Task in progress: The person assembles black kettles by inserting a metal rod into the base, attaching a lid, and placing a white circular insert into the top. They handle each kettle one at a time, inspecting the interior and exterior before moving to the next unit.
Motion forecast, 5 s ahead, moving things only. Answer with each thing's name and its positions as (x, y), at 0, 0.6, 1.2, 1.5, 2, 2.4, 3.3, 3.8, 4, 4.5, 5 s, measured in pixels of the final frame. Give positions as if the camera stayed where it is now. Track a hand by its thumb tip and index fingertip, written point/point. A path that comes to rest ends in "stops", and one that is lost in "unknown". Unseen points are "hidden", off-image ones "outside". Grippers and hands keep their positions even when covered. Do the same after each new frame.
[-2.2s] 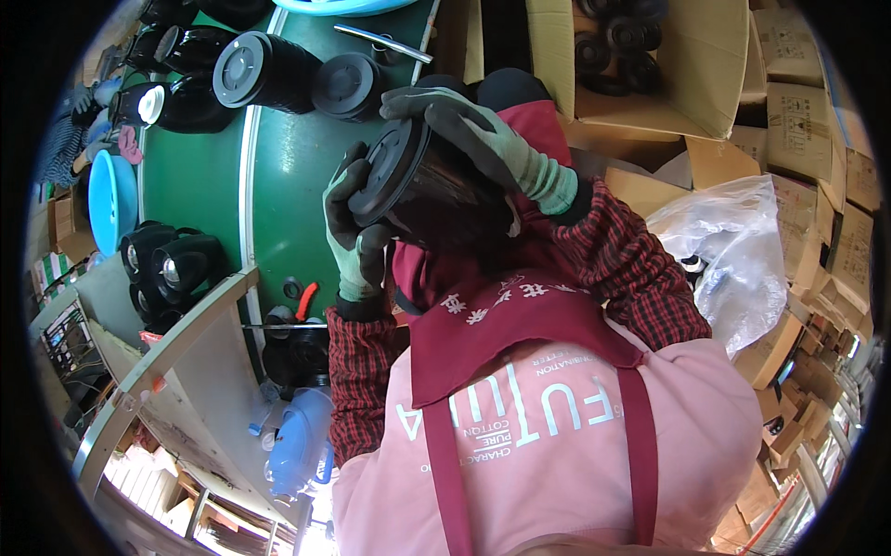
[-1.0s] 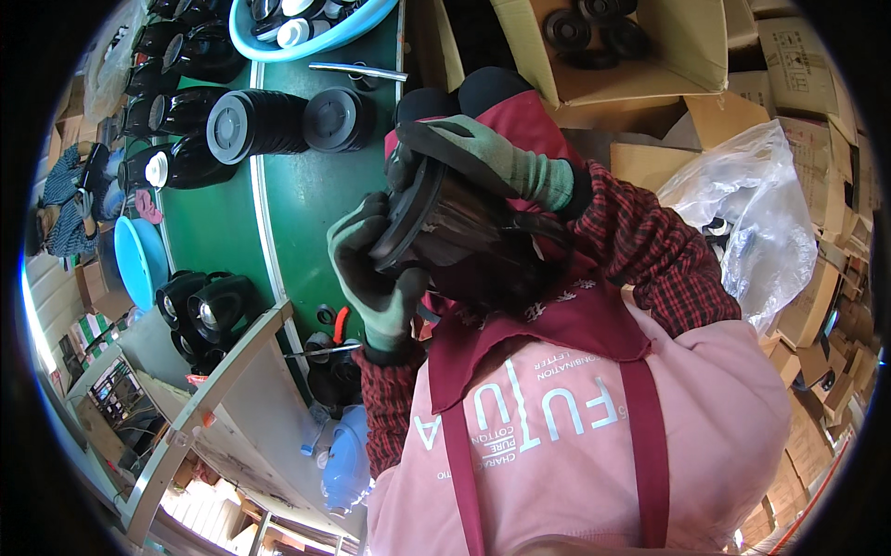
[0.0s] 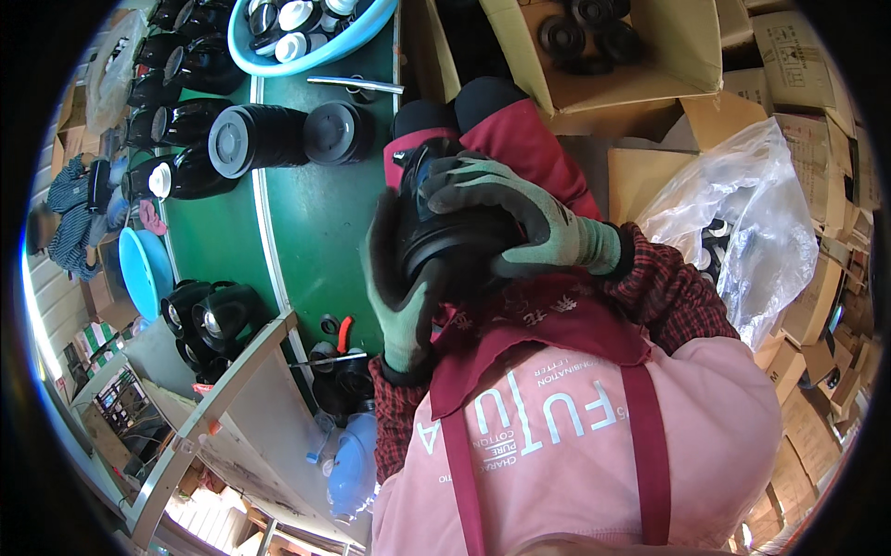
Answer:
black kettle body: (448, 215) (469, 232) (472, 200) (474, 227) (491, 205) (494, 201) (479, 200) (465, 202) (459, 220) (447, 217) (447, 217)
round black base cap: (459, 243) (482, 218) (489, 124) (469, 185) (469, 181) (465, 182) (463, 174) (325, 170) (326, 223) (333, 219) (333, 219)
silver glass vacuum liner: hidden hidden hidden hidden hidden hidden hidden (465, 186) (452, 194) (452, 173) (451, 92)
left hand: (448, 273)/(381, 211) (487, 246)/(445, 193) (524, 223)/(412, 173) (510, 246)/(408, 210) (457, 241)/(407, 213) (384, 177)/(380, 147) (473, 218)/(457, 158) (302, 195)/(308, 187) (305, 222)/(299, 235) (382, 209)/(353, 196) (419, 195)/(341, 169)
right hand: (492, 270)/(440, 188) (494, 214)/(467, 177) (516, 99)/(484, 84) (484, 158)/(463, 144) (481, 120)/(451, 116) (506, 119)/(480, 90) (494, 166)/(471, 121) (483, 175)/(462, 126) (483, 194)/(456, 153) (477, 186)/(438, 139) (486, 58)/(457, 57)

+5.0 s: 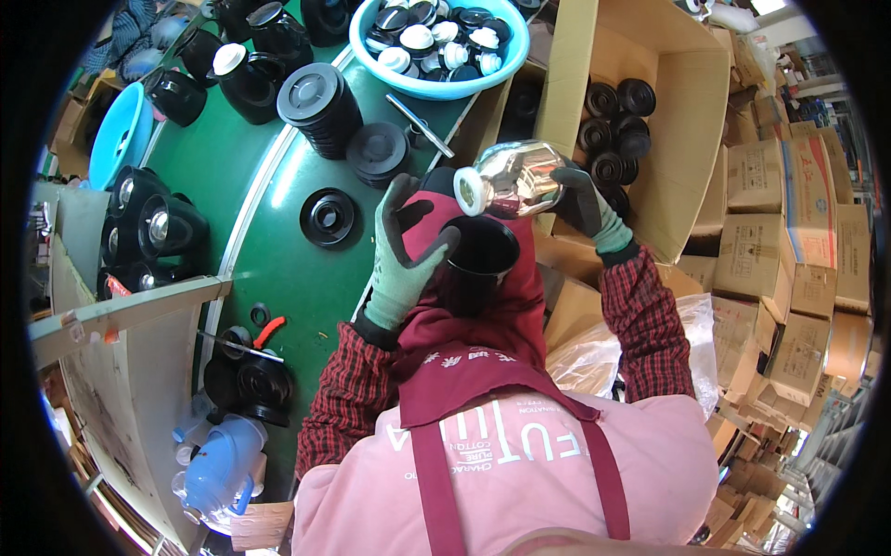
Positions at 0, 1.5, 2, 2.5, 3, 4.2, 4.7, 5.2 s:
black kettle body: (476, 264) (471, 290) (411, 297) (217, 453) (233, 544) hidden hidden hidden
silver glass vacuum liner: (512, 181) (305, 508) hidden hidden hidden hidden hidden hidden
black kettle body: (174, 227) (174, 227) (174, 227) (174, 227) (174, 227) (174, 227) (164, 218) (281, 234)
left hand: (461, 239)/(414, 181) (312, 511)/(307, 518) (389, 367)/(346, 329) (270, 502)/(258, 507) (224, 535)/(227, 530) (435, 256)/(419, 219) (212, 202)/(169, 204) (279, 289)/(277, 266)
right hand: (555, 174)/(529, 159) (502, 277)/(497, 257) (483, 259)/(456, 252) (416, 273)/(403, 274) (410, 304)/(404, 305) (499, 246)/(505, 212) (513, 191)/(510, 175) (358, 291)/(329, 242)

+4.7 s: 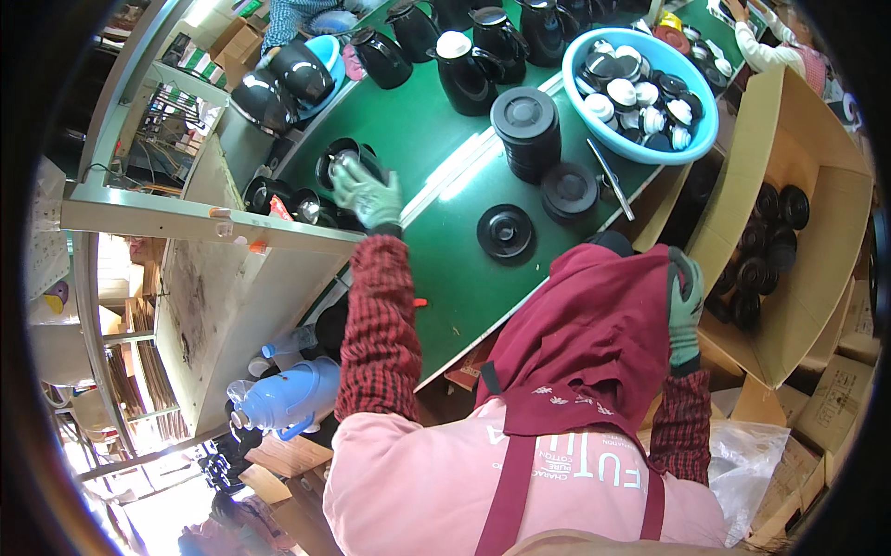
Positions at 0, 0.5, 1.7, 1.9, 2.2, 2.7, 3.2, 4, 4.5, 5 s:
black kettle body: (348, 167) (466, 229) (526, 325) (499, 310) (476, 315) (506, 312) (516, 314) (545, 330) (552, 331) (546, 334)
round black base cap: (569, 189) (569, 189) (569, 189) (569, 189) (562, 180) (579, 296) (599, 308) (628, 319) (637, 324) (631, 332)
left hand: (401, 173)/(358, 157) (446, 275)/(455, 255) (491, 336)/(505, 322) (477, 327)/(489, 310) (471, 326)/(478, 305) (483, 330)/(491, 305) (477, 339)/(485, 311) (522, 333)/(527, 283) (528, 327)/(541, 300) (515, 318)/(529, 283)
right hand: (673, 270)/(675, 254) (519, 307)/(515, 256) (586, 334)/(578, 285) (570, 250)/(570, 214) (543, 198)/(571, 152) (568, 328)/(578, 245) (596, 334)/(598, 262) (623, 300)/(612, 264) (632, 308)/(625, 261) (618, 325)/(611, 283)

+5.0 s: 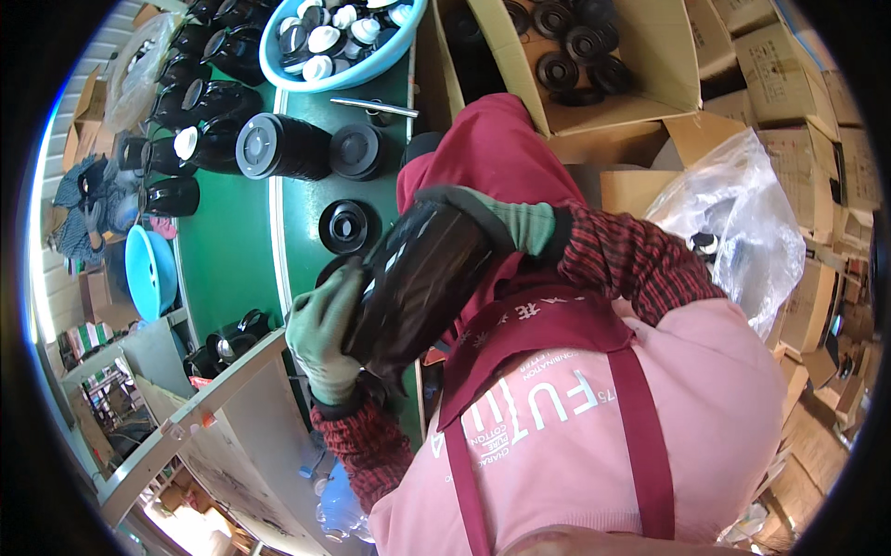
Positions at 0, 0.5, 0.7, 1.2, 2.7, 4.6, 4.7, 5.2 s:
black kettle body: (418, 285) (407, 283) (386, 274) (384, 272) (459, 249) (484, 255) (486, 254) (479, 268)
round black base cap: (466, 213) (458, 206) (425, 201) (428, 218) hidden hidden hidden hidden
left hand: (366, 308)/(349, 273) (359, 314)/(334, 278) (346, 306)/(323, 275) (352, 310)/(347, 286) (482, 289)/(330, 250) (405, 224)/(422, 207) (406, 224)/(423, 207) (428, 255)/(420, 223)
right hand: (442, 224)/(407, 199) (413, 186)/(390, 190) (420, 211)/(381, 180) (418, 213)/(392, 168) (492, 246)/(461, 211) (531, 240)/(513, 253) (529, 235)/(509, 249) (533, 269)/(512, 236)

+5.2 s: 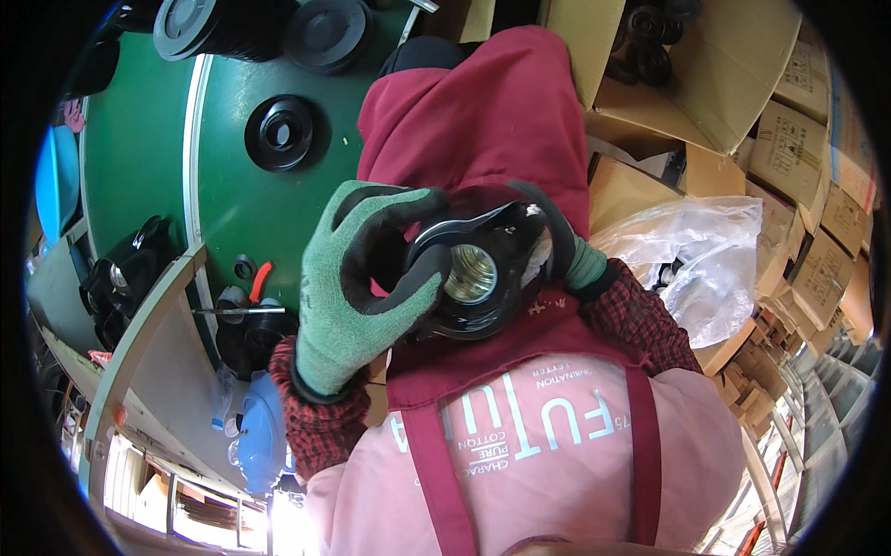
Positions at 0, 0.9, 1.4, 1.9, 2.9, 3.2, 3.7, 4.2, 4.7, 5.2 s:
black kettle body: (476, 264) (461, 280) (462, 279) (467, 281) (535, 186) (485, 196) stops
round black base cap: hidden hidden hidden hidden (551, 142) (492, 161) (511, 171) stops
metal T-handle wrench: outside outside outside outside outside outside (489, 78) (485, 108) (503, 93) (492, 150)
left hand: (429, 254)/(429, 198) (448, 313)/(428, 248) (440, 305)/(431, 239) (442, 313)/(449, 242) (472, 255)/(437, 181) (479, 227)/(457, 144) (448, 112)/(440, 32) (466, 113)/(470, 79) (479, 136)/(465, 89) (496, 22)/(511, 26)
right hand: (514, 252)/(499, 201) (502, 258)/(510, 190) (504, 261)/(513, 190) (504, 256)/(517, 194) (537, 164)/(522, 95) outside (526, 95)/(502, 53) (523, 139)/(508, 74) (536, 34)/(499, 33) (457, 311)/(453, 288)

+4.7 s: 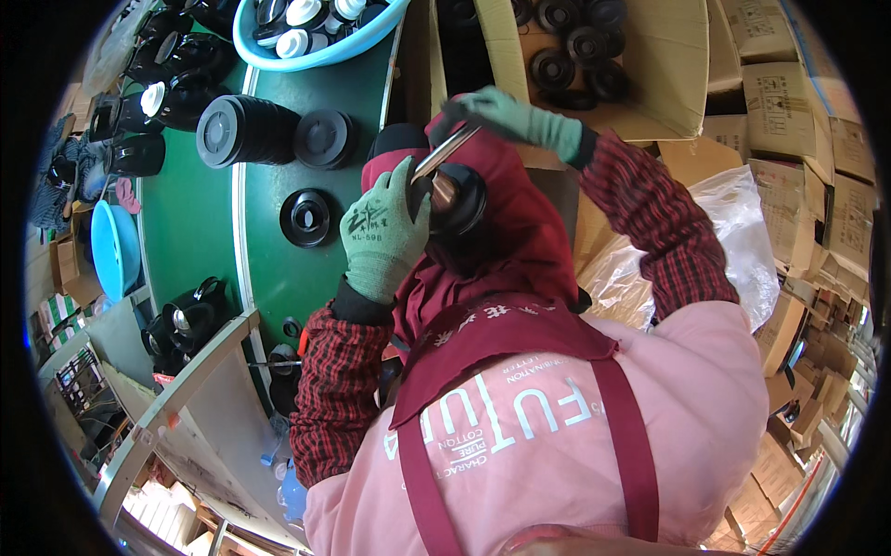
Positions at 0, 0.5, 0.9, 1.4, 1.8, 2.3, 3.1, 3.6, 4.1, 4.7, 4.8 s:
black kettle body: (457, 234) (457, 234) (457, 234) (457, 234) (457, 234) (457, 234) (332, 274) (310, 257) (300, 257) stops
metal T-handle wrench: (443, 156) (435, 199) (445, 195) (416, 207) (416, 205) (410, 124) (343, 85) stops
black and white stopper lid: hidden hidden hidden hidden hidden hidden hidden hidden (359, 5) (324, 129) (325, 237)
left hand: (427, 191)/(410, 161) (427, 104)/(445, 101) (390, 149)/(357, 134) (408, 201)/(393, 192) (403, 209)/(403, 189) (386, 190)/(340, 139) (307, 296)/(331, 269) (292, 289)/(283, 287) (327, 282)/(288, 268) (317, 290)/(245, 291) (341, 303)/(263, 281)
right hand: (454, 103)/(431, 111) (422, 316)/(419, 301) (411, 157)/(391, 137) (374, 180)/(371, 171) (402, 176)/(418, 165) (428, 114)/(437, 103) (359, 269)/(340, 242) (321, 191)/(310, 169) (356, 19)/outside (322, 160)/(314, 115) (341, 256)/(317, 209)

